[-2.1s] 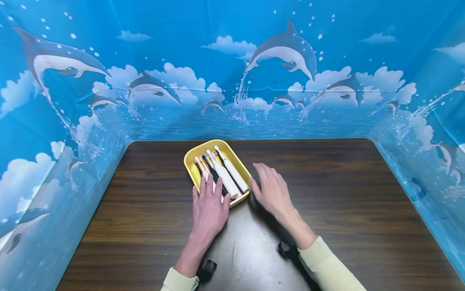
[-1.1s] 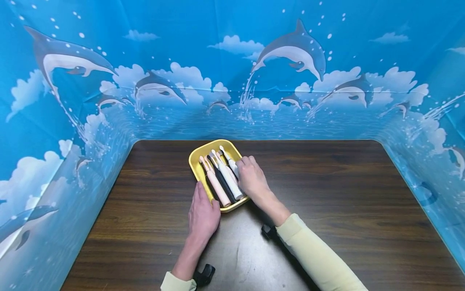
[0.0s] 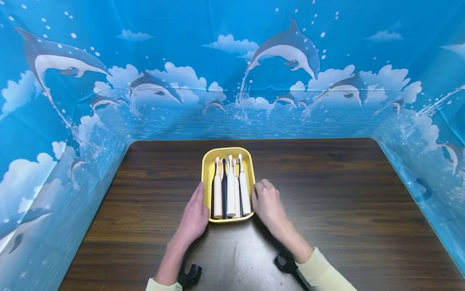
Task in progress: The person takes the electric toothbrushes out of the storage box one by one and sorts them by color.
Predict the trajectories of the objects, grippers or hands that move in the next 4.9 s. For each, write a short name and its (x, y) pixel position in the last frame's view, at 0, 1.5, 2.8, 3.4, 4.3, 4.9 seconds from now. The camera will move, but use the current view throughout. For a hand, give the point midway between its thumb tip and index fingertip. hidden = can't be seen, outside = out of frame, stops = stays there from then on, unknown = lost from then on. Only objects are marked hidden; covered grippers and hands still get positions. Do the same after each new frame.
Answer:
white electric toothbrush: (231, 186) (232, 191) (272, 150) (278, 153) stops
left hand: (198, 194) (211, 198) (211, 200) unknown
right hand: (248, 189) (224, 189) (267, 150) (273, 153) (271, 154) (286, 144)

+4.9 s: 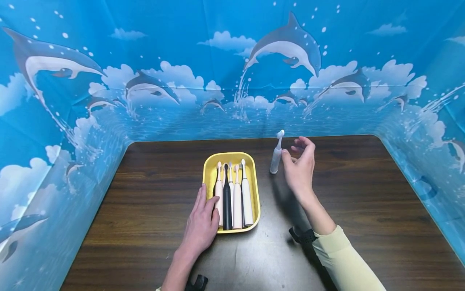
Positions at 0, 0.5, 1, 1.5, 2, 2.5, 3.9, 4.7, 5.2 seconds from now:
white electric toothbrush: (246, 192) (246, 192) (246, 192) (240, 192) (236, 192) (241, 191) (285, 163) (286, 154) (286, 155)
right hand: (286, 144) (250, 161) (234, 171) (230, 178) (225, 186) (234, 189) (280, 162) (280, 156) (283, 153)

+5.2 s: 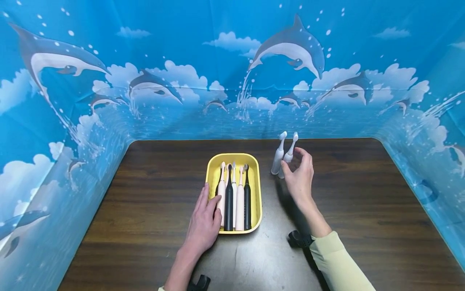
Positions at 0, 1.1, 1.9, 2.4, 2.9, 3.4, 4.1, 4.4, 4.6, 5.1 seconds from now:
pink electric toothbrush: (240, 198) (240, 198) (239, 198) (236, 195) (244, 192) (274, 171) (315, 165) (325, 162) (327, 161) (331, 163)
right hand: (285, 155) (235, 175) (227, 179) (223, 190) (233, 190) (264, 169) (304, 163) (315, 161) (318, 161) (323, 163)

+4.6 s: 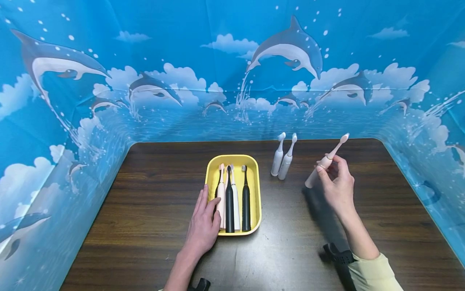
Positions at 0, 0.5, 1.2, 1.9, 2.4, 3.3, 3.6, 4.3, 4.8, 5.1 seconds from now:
black electric toothbrush: (230, 199) (230, 199) (230, 199) (230, 199) (230, 199) (223, 198) (223, 196) (249, 181) (304, 175) (333, 189)
right hand: (318, 161) (323, 164) (324, 163) (312, 166) (238, 177) (217, 191) (214, 197) (241, 183) (294, 180) (322, 191)

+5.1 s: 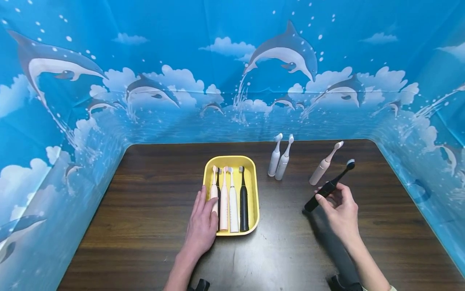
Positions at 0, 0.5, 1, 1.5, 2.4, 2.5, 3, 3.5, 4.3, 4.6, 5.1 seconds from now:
black electric toothbrush: (328, 188) (361, 192) stops
black electric toothbrush: (243, 199) (243, 199) (243, 199) (243, 199) (243, 199) (243, 199) (243, 199) (242, 199) (238, 199) (237, 199) (229, 197)
right hand: (318, 190) (352, 194) (358, 198) (356, 195) (401, 183) (384, 180) (258, 169) (232, 180) (227, 186) (226, 188) (222, 196)

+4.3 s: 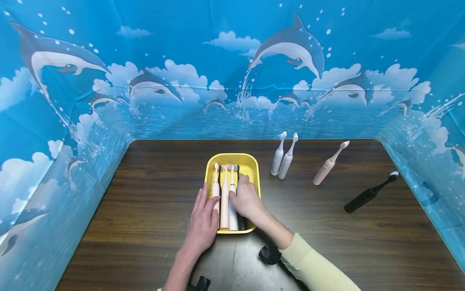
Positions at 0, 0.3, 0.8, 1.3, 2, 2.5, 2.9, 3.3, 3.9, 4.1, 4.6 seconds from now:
black electric toothbrush: (240, 197) (239, 197) (231, 195) (241, 193) (296, 187) (338, 201) (357, 209) (373, 209) (374, 205) stops
right hand: (229, 184) (228, 186) (224, 194) (232, 192) (287, 185) (331, 199) (352, 205) (368, 206) (369, 201) stops

